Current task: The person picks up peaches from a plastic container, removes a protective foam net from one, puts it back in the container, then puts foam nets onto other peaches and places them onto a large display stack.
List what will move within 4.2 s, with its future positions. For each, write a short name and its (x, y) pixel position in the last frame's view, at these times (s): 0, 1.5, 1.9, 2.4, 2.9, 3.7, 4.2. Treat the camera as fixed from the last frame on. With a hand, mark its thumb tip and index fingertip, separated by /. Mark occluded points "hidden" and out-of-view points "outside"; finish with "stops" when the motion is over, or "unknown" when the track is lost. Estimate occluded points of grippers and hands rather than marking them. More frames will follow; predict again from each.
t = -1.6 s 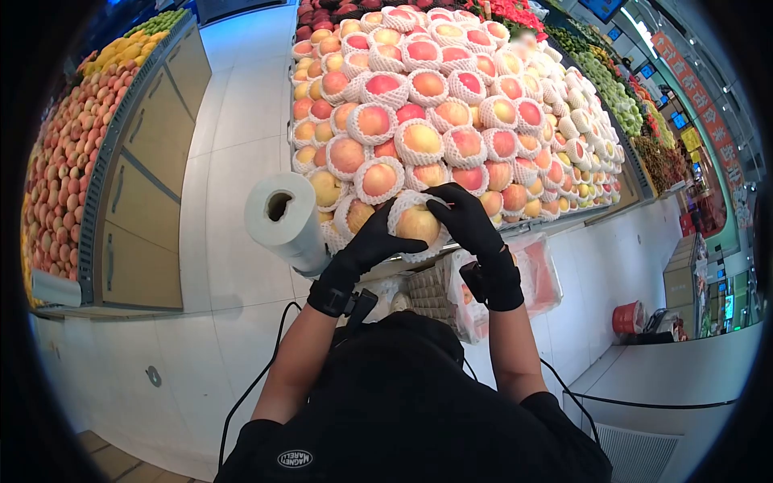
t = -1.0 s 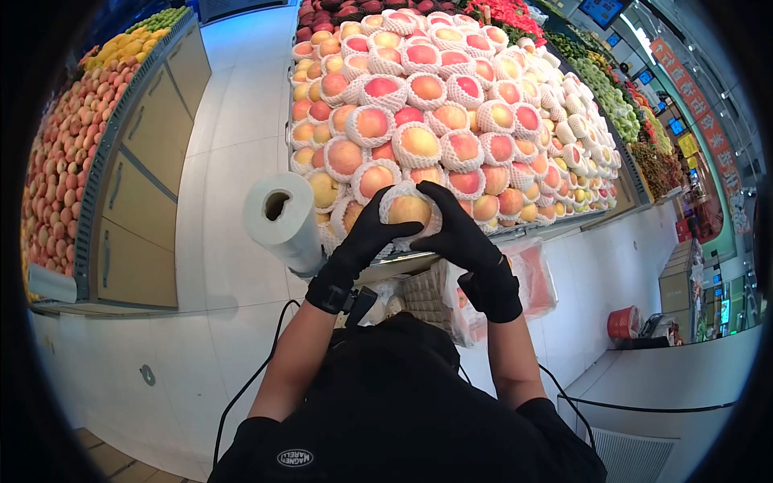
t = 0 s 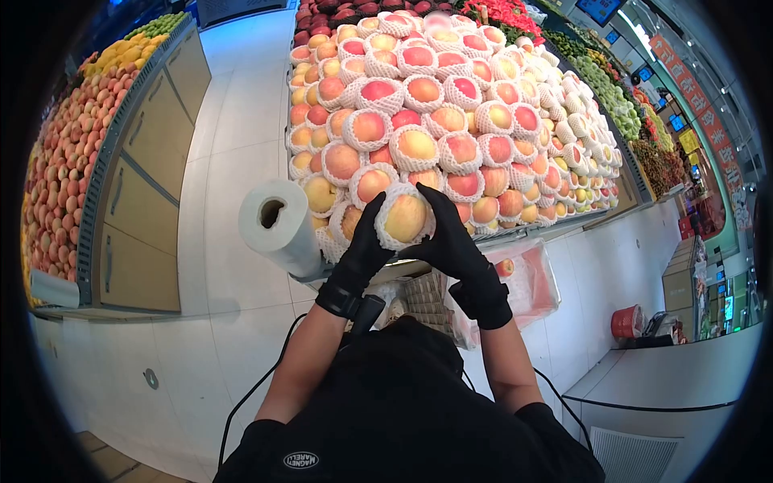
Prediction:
yellow peach in white foam net: (405, 217) (514, 115) (496, 79) (491, 66) (485, 81) (493, 84) (493, 84)
left hand: (416, 234)/(403, 194) (398, 174)/(397, 160) (392, 176)/(385, 162) (396, 179)/(386, 165) (395, 176)/(389, 164) (390, 190)/(393, 185) (365, 209)/(359, 227)
right hand: (402, 252)/(424, 186) (506, 131)/(531, 91) (497, 98)/(505, 66) (495, 82)/(498, 50) (490, 102)/(487, 64) (513, 101)/(515, 92) (507, 224)/(507, 233)

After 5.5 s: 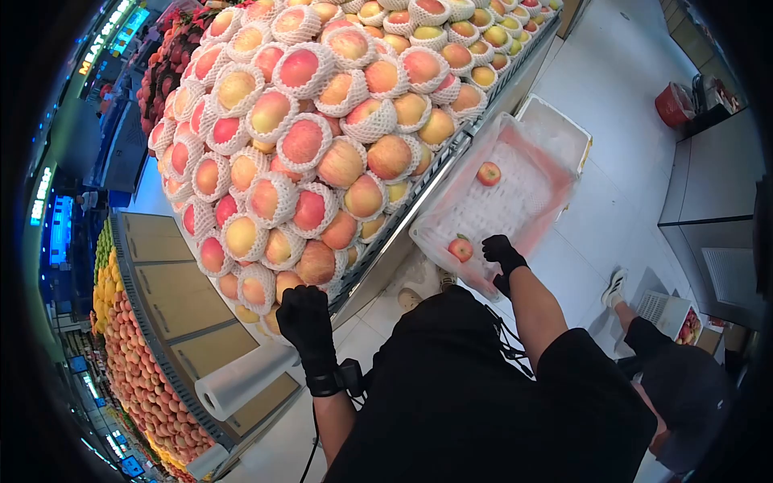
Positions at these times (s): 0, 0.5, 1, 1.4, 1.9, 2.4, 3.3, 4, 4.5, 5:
bare red-yellow peach: (488, 174) (488, 174) (484, 170) (492, 178) (485, 173) (380, 195) (242, 311) (232, 318) (230, 328) (237, 336)
left hand: (289, 304)/(298, 309) (306, 291)/(312, 301) (315, 282)/(320, 294) (316, 268)/(321, 280) (281, 283)/(291, 295) (258, 296)/(271, 296) (237, 321)/(247, 302) (238, 333)/(225, 303) (242, 344)/(219, 316) (237, 347)/(236, 321)
right hand: (481, 245)/(479, 244) (488, 195)/(500, 183) (478, 180)/(490, 160) (481, 183)/(498, 170) (472, 175)/(495, 160) (369, 210)/(381, 165) (247, 341)/(225, 290) (242, 344)/(216, 301) (249, 351)/(219, 305) (244, 366)/(220, 325)

